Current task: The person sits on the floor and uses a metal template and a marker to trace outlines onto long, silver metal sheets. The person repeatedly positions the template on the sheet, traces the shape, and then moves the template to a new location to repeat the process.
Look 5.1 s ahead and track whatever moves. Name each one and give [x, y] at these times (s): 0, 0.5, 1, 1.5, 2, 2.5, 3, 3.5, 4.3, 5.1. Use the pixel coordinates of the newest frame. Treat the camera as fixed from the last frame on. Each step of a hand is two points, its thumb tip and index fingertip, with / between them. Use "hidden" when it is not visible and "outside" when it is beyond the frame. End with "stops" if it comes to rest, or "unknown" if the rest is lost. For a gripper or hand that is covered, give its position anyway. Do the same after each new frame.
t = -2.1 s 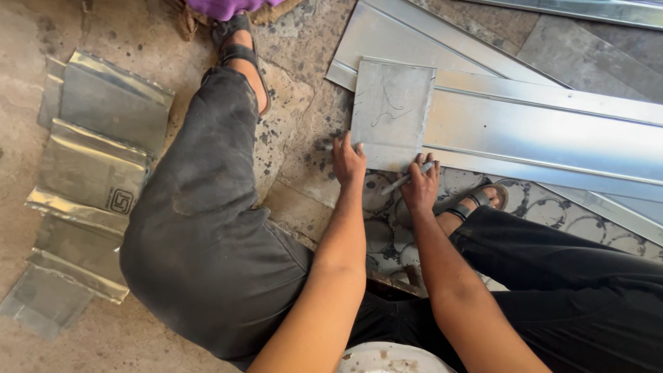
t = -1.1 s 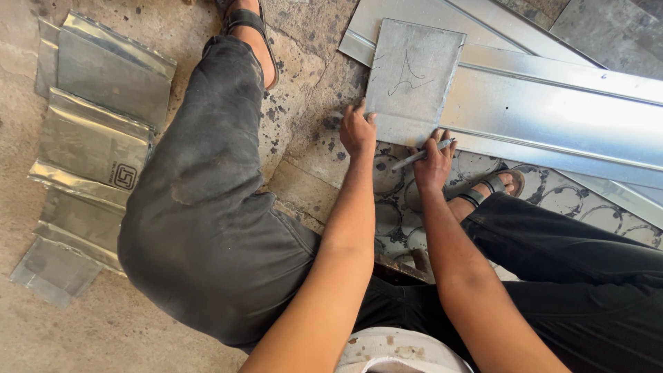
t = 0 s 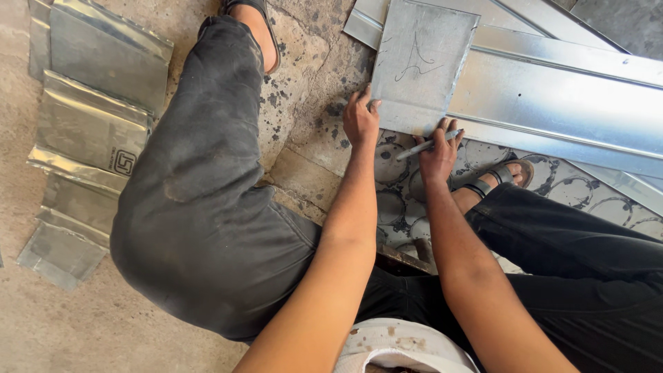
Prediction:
small rectangular metal template: [423, 68] [422, 67] [422, 66] [423, 62] [422, 65] [424, 65] [425, 67] [424, 69] [411, 58] [410, 62]
gray marker pen: [428, 145] [428, 143] [428, 141] [437, 140] [438, 144] [439, 144] [437, 143] [435, 145] [484, 53] [490, 45]
left hand: [378, 104]/[368, 88] [377, 102]/[367, 87] [377, 102]/[366, 87] [371, 120]/[349, 112] [372, 119]/[363, 115] [374, 119]/[366, 114] [377, 121]/[363, 94] [431, 89]/[410, 23] [420, 67]/outside [421, 69]/[408, 1]
right hand: [416, 137]/[433, 138] [415, 136]/[432, 137] [416, 137]/[432, 135] [423, 136]/[442, 122] [433, 137]/[443, 124] [435, 137]/[445, 123] [434, 147]/[440, 124] [426, 147]/[438, 127] [479, 38]/[481, 39] [478, 33]/[476, 39]

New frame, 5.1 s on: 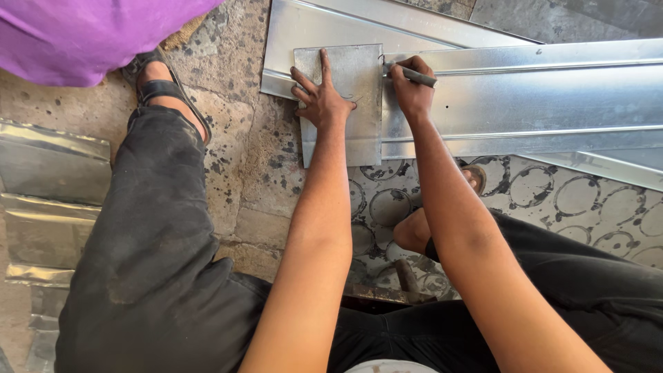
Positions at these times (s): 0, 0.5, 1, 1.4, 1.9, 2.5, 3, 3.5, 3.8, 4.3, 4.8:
small rectangular metal template: [340, 106] [340, 107] [342, 106] [342, 108] [344, 108] [345, 102] [340, 91] [340, 91] [303, 99] [321, 106] [383, 109]
gray marker pen: [411, 75] [420, 77] [413, 71] [436, 88] [418, 166] [417, 161] [444, 153] [418, 161] [390, 157] [391, 166] [411, 162]
long ribbed silver metal sheet: [510, 100] [510, 100] [510, 100] [510, 100] [510, 100] [510, 100] [510, 100] [518, 96] [488, 96] [472, 96] [461, 95]
left hand: [354, 107]/[320, 51] [356, 106]/[321, 50] [355, 105]/[319, 50] [356, 105]/[321, 50] [360, 109]/[325, 53] [355, 100]/[326, 48] [345, 83]/[302, 46] [314, 117]/[294, 116] [281, 126]/[263, 128] [331, 132]/[275, 114] [339, 135]/[332, 89]
right hand: [395, 67]/[397, 71] [407, 64]/[404, 61] [396, 64]/[399, 67] [421, 78]/[421, 74] [401, 157]/[404, 155] [398, 153]/[403, 149] [432, 135]/[439, 127] [415, 145]/[425, 140] [386, 144]/[398, 147] [368, 177]/[387, 137] [400, 174]/[405, 136]

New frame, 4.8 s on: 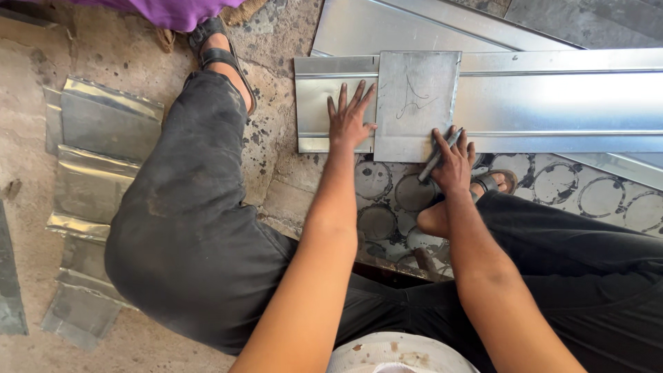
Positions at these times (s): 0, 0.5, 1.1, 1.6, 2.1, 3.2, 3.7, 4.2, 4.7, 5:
small rectangular metal template: [416, 106] [412, 100] [412, 99] [409, 102] [409, 96] [404, 93] [404, 91] [404, 89] [410, 89] [418, 87]
gray marker pen: [440, 154] [437, 149] [437, 149] [435, 151] [498, 96] [489, 103] [469, 152] [470, 149] [487, 138] [469, 126]
left hand: [375, 128]/[372, 86] [372, 131]/[376, 84] [372, 131]/[375, 84] [388, 108]/[423, 86] [406, 135]/[426, 86] [401, 135]/[421, 85] [402, 134]/[423, 85] [402, 133]/[425, 83] [405, 133]/[414, 84] [405, 140]/[395, 94]
right hand: [429, 167]/[436, 129] [421, 161]/[431, 125] [416, 160]/[431, 126] [422, 167]/[430, 127] [498, 79]/[486, 75] [480, 82]/[478, 82] [457, 138]/[456, 141] [456, 136]/[455, 140] [494, 124]/[498, 119] [467, 115]/[479, 110]

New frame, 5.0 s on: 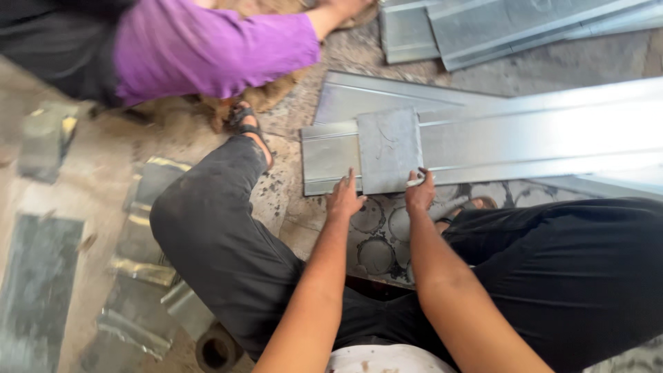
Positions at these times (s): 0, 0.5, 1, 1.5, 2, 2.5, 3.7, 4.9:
small rectangular metal template: [391, 151] [391, 151] [391, 151] [305, 169] [287, 170] [349, 163] stops
gray marker pen: [416, 180] [398, 198] [409, 199] [363, 197] [371, 195] [376, 199] stops
long ribbed silver metal sheet: [477, 141] [477, 141] [431, 154] [383, 156] [384, 156] [390, 165] stops
left hand: [366, 196]/[350, 164] [351, 192]/[335, 200] [329, 203]/[337, 214] [278, 211]/[280, 223] [298, 178]/[261, 174] [331, 181]/[313, 160] unknown
right hand: [411, 172]/[421, 168] [387, 196]/[402, 176] [400, 210]/[405, 179] [353, 202]/[360, 183] [358, 201]/[368, 180] [379, 212]/[368, 180] stops

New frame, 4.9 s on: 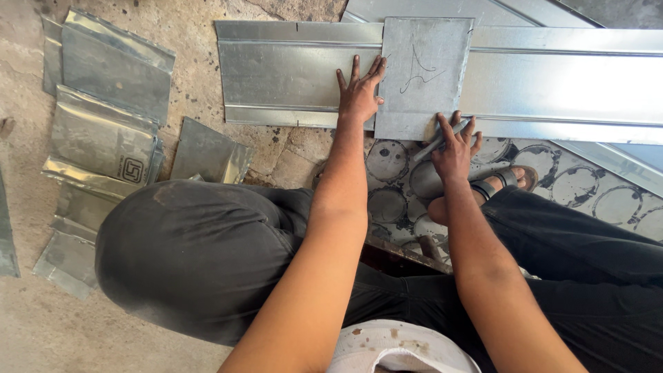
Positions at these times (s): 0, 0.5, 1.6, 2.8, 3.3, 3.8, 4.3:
small rectangular metal template: [423, 79] [423, 78] [408, 76] [411, 81] [413, 79] stops
gray marker pen: [438, 142] [439, 140] [460, 118] [497, 46] [483, 137] stops
left hand: [381, 101]/[385, 57] [380, 100]/[385, 57] [391, 88]/[432, 61] [394, 91]/[435, 65] [397, 91]/[438, 62] [398, 86]/[438, 62] [396, 93]/[439, 62]
right hand: [434, 154]/[440, 115] [434, 154]/[440, 114] [459, 106]/[468, 99] [486, 37]/[481, 41] [467, 124]/[467, 126] stops

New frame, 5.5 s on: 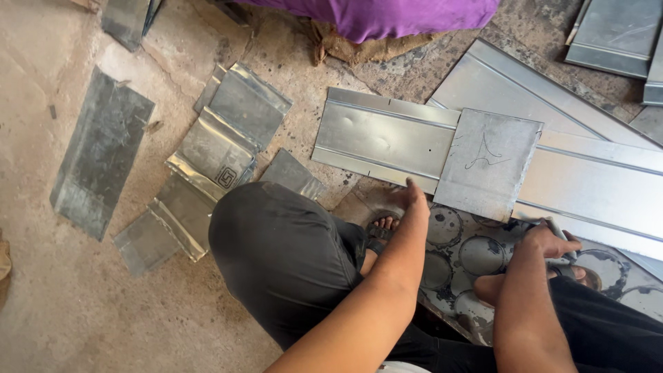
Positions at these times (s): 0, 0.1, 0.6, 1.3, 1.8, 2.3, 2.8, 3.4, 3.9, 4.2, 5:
small rectangular metal template: [487, 165] [487, 165] [461, 154] [416, 150] [481, 170] [483, 168] [484, 166] [480, 163] [489, 165] [469, 165] [469, 164]
gray marker pen: [559, 235] [558, 231] [535, 225] [508, 214] [500, 225] [498, 224] [497, 224] [496, 217] [530, 217] [559, 173] [544, 154]
long ribbed silver metal sheet: [528, 171] [528, 168] [514, 170] [473, 159] [469, 152] stops
left hand: [408, 180]/[391, 184] [409, 176]/[394, 182] [384, 161]/[366, 172] [414, 165]/[382, 141] [442, 181]/[453, 142] [442, 180]/[454, 141] [443, 181]/[457, 141] [463, 175]/[478, 147] [468, 178]/[483, 147] [467, 168]/[495, 147] [465, 174]/[495, 149]
right hand: [552, 221]/[572, 229] [544, 217]/[568, 227] [517, 209]/[544, 218] [482, 210]/[512, 192] [488, 236]/[497, 200] [491, 237]/[496, 200] [492, 238]/[497, 199] [489, 231]/[492, 195] [528, 203]/[538, 199] [554, 158]/[543, 155] [533, 141]/[533, 142]

